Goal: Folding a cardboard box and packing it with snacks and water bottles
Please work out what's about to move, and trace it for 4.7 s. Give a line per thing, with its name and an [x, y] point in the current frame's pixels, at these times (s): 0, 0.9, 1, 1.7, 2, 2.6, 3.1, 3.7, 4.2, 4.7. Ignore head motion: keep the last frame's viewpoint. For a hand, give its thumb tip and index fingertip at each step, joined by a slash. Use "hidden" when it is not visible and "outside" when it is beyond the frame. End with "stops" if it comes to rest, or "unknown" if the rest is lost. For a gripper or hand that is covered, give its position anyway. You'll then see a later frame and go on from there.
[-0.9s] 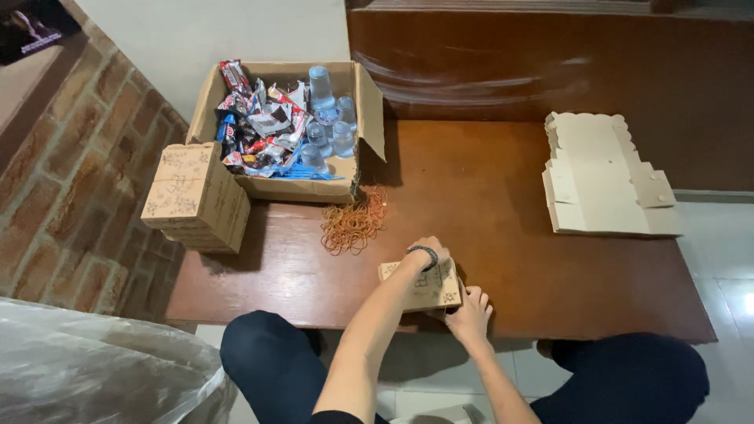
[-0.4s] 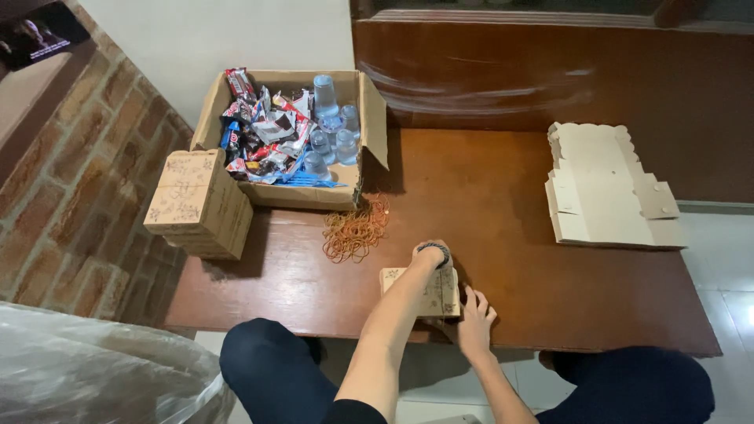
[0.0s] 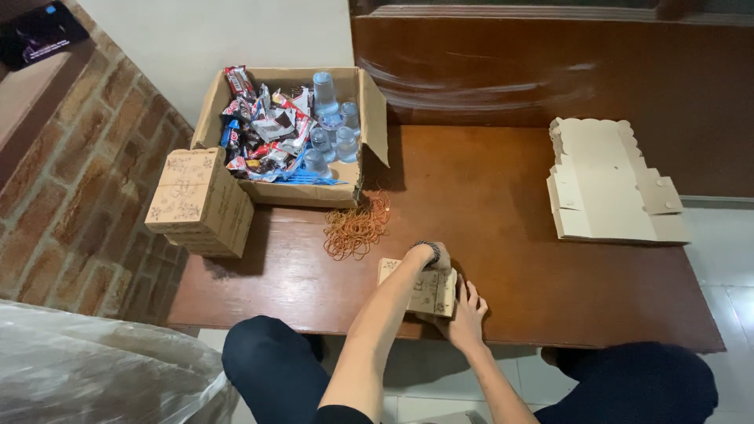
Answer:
small printed kraft snack box: [422, 290] [417, 297] [416, 303] [438, 308] [442, 306] [435, 305] [432, 306] [432, 303] [431, 300] [433, 296]
left hand: [445, 271]/[435, 269] [423, 264]/[421, 267] [418, 271]/[417, 274] [436, 259]/[440, 269] [419, 266]/[430, 278] [401, 277]/[423, 278] [405, 286]/[414, 280] [412, 287]/[410, 281] [412, 289]/[412, 268] [414, 289]/[399, 267]
right hand: [446, 308]/[449, 277] [428, 314]/[432, 304] [436, 319]/[438, 309] [470, 299]/[471, 304] [476, 292]/[463, 301] [466, 287]/[444, 286] [466, 298]/[450, 290] [463, 301]/[455, 293] [455, 300]/[457, 284] [457, 298]/[457, 282]

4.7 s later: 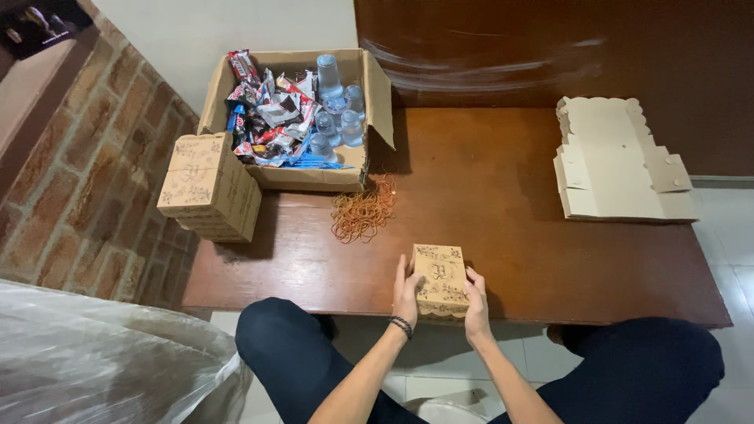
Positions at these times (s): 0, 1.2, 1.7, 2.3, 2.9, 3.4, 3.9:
small printed kraft snack box: [439, 281] [440, 280] [441, 278] [439, 278] [434, 276] [419, 271] [408, 260]
left hand: [420, 274]/[405, 253] [413, 271]/[416, 260] [428, 279]/[417, 255] [424, 280]/[417, 263] [420, 276]/[390, 266] [407, 278]/[378, 285] [384, 270]/[392, 265]
right hand: [463, 282]/[463, 267] [463, 282]/[459, 266] [473, 282]/[464, 266] [462, 285]/[464, 276] [448, 284]/[453, 276] [443, 282]/[442, 283] [469, 273]/[453, 279]

